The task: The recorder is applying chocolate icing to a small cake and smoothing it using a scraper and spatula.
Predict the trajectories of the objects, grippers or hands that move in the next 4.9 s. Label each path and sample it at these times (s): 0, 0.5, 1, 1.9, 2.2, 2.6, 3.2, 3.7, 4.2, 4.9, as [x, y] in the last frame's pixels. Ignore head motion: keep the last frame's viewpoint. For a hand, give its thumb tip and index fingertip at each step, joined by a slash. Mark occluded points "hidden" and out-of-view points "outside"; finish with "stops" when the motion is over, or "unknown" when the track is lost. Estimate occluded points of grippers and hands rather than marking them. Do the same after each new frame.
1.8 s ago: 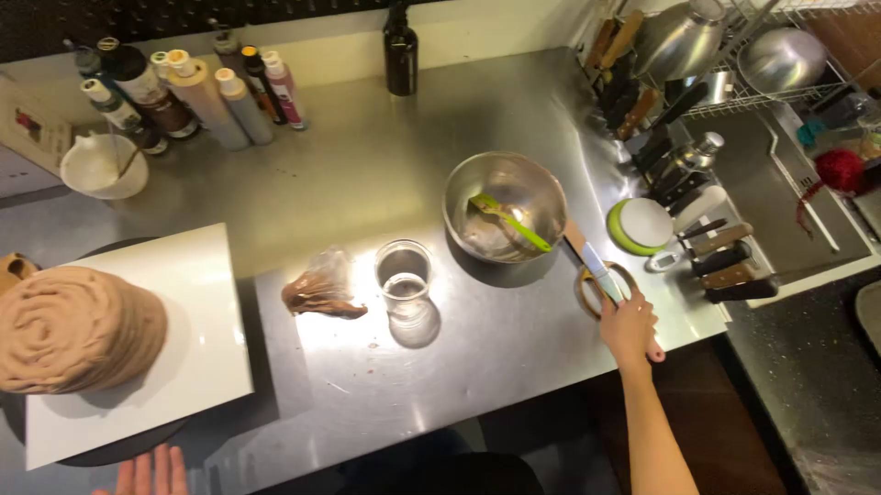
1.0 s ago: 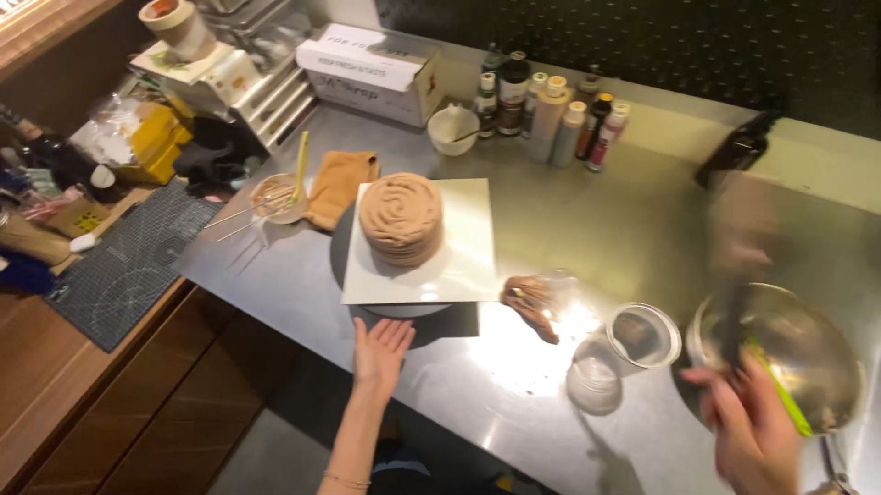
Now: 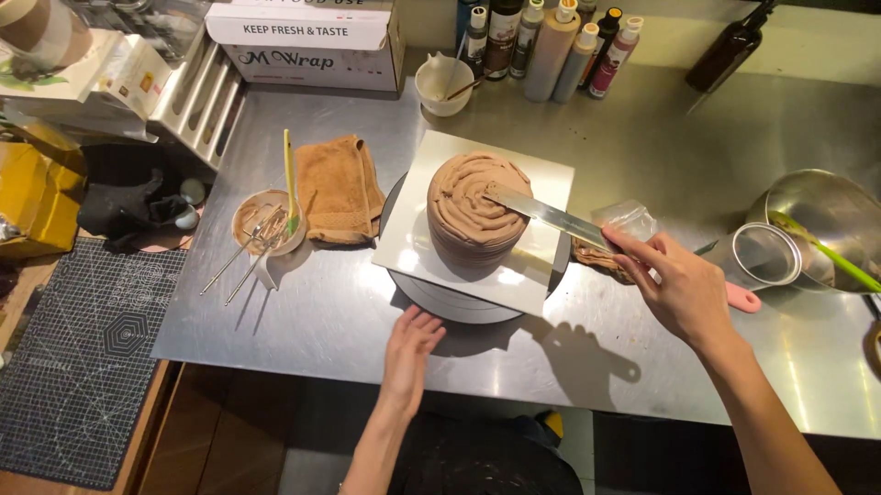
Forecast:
pink-handled metal icing spatula: [619, 247] [626, 254] [627, 256] [621, 257] [621, 258] [619, 262] stops
white square cake board: [478, 223] [472, 220] [472, 232] [479, 241] [487, 241] [496, 234] [494, 220] [484, 218] [471, 225] [482, 245]
left hand: [425, 330]/[421, 306] [426, 337]/[417, 300] [342, 312]/[370, 290] [395, 313]/[380, 291] [435, 340]/[428, 322] [401, 301]/[406, 287] [422, 318]/[431, 304] [390, 295]/[398, 277] [420, 320]/[417, 298] [387, 320]/[379, 293]
right hand: [621, 262]/[607, 233] [626, 269]/[613, 239] [623, 270]/[613, 240] [621, 271]/[608, 242] [621, 273]/[606, 244] [621, 278]/[607, 248] [622, 279]/[608, 249] stops

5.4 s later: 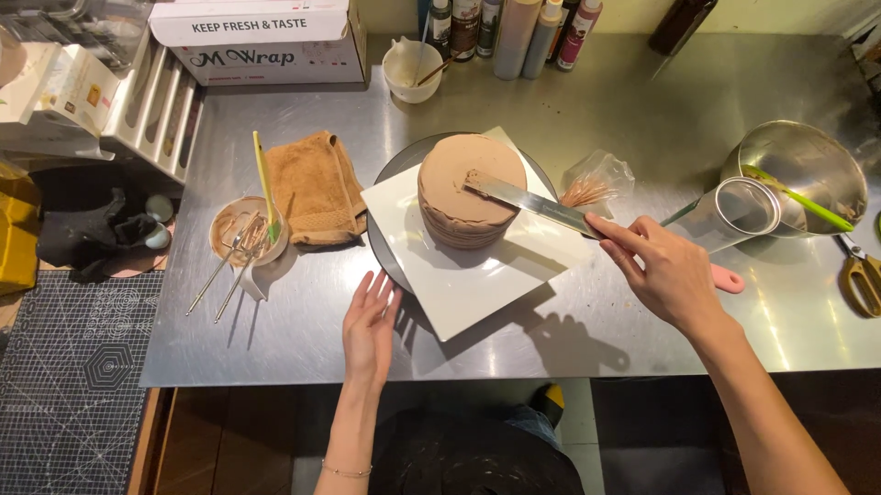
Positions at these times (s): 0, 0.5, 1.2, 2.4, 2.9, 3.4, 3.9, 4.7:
white square cake board: [476, 228] [475, 213] [466, 197] [453, 221] [468, 226] [476, 216] [471, 205] [453, 203]
left hand: [380, 301]/[373, 273] [421, 323]/[408, 298] [404, 308]/[394, 281] [325, 302]/[381, 277] [326, 313]/[398, 291] [360, 310]/[425, 303] [358, 312]/[421, 303] [355, 316]/[413, 300]

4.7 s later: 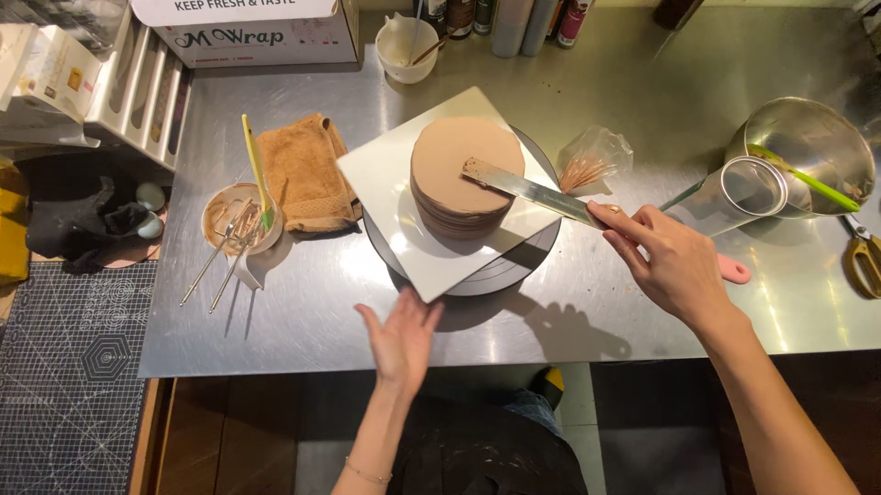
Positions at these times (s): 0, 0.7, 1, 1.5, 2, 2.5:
white square cake board: [452, 190] [449, 207] [455, 214] [475, 213] [479, 197] [470, 188]
left hand: [353, 308]/[413, 290] [319, 305]/[391, 272] [354, 306]/[429, 287] [330, 299]/[395, 274] [338, 310]/[399, 282] [374, 305]/[435, 296]

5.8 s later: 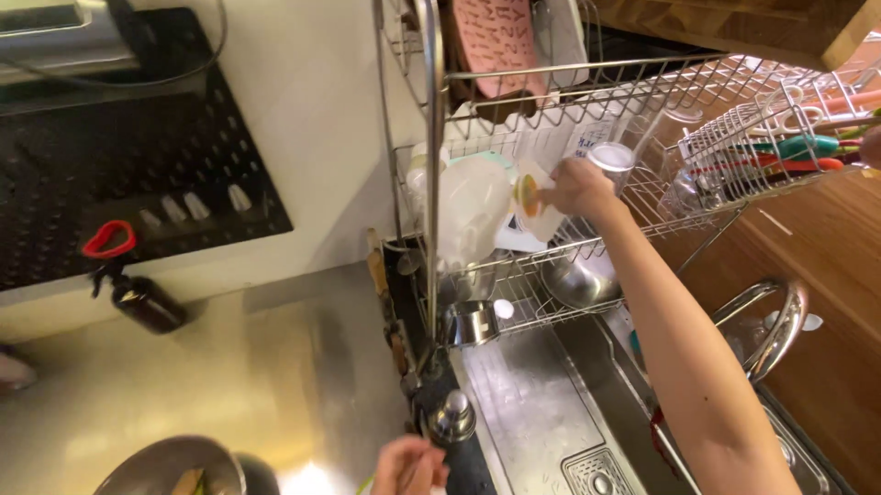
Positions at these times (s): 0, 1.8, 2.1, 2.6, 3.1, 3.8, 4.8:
white plastic scraper: [537, 201] hidden outside outside outside outside outside
small yellow sticker: [529, 195] outside outside outside stops

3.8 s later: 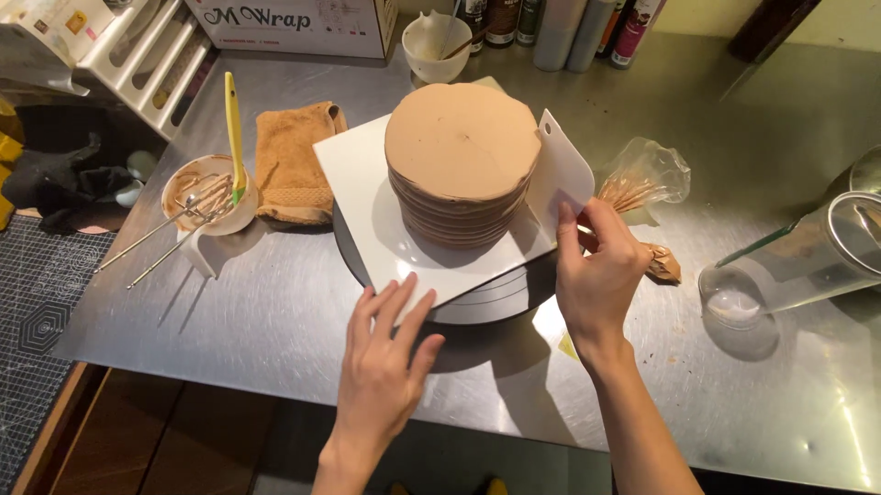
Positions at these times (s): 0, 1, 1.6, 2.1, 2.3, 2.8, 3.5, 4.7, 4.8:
white square cake board: [447, 186] [434, 210] [452, 219] [463, 213] [473, 202] [457, 191] [434, 188] [437, 225] [444, 224]
white plastic scraper: [562, 176] [551, 186] [551, 184] [547, 189] [549, 191] [544, 191] [549, 192] stops
left hand: [440, 336]/[428, 293] [497, 394]/[461, 314] [418, 346]/[386, 295] [450, 358]/[421, 288] [410, 323]/[378, 276] [505, 388]/[459, 308] [438, 369]/[396, 307] [523, 425]/[474, 328] [505, 417]/[473, 320]
right hand: [565, 207]/[568, 209] [551, 217]/[558, 214] [550, 220]/[554, 221] [548, 223]/[553, 222] [548, 224]/[554, 221] [542, 224]/[551, 222] [549, 228]/[558, 233] stops

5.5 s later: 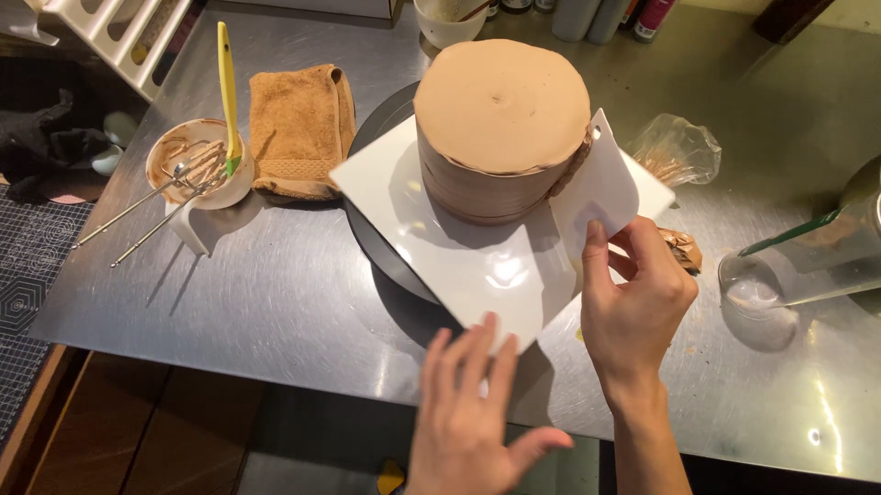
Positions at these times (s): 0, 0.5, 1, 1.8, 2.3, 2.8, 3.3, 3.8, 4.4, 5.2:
white square cake board: [501, 195] [502, 181] [488, 169] [464, 168] [467, 187] [467, 202] [483, 203] [497, 200] [500, 183] [476, 167]
left hand: [565, 436]/[498, 334] [446, 322]/[395, 264] [576, 395]/[508, 307] [540, 379]/[479, 308] [440, 326]/[390, 272] [575, 432]/[513, 334] [467, 360]/[426, 300] [488, 359]/[447, 284] [541, 395]/[484, 317] [468, 343]/[410, 276]

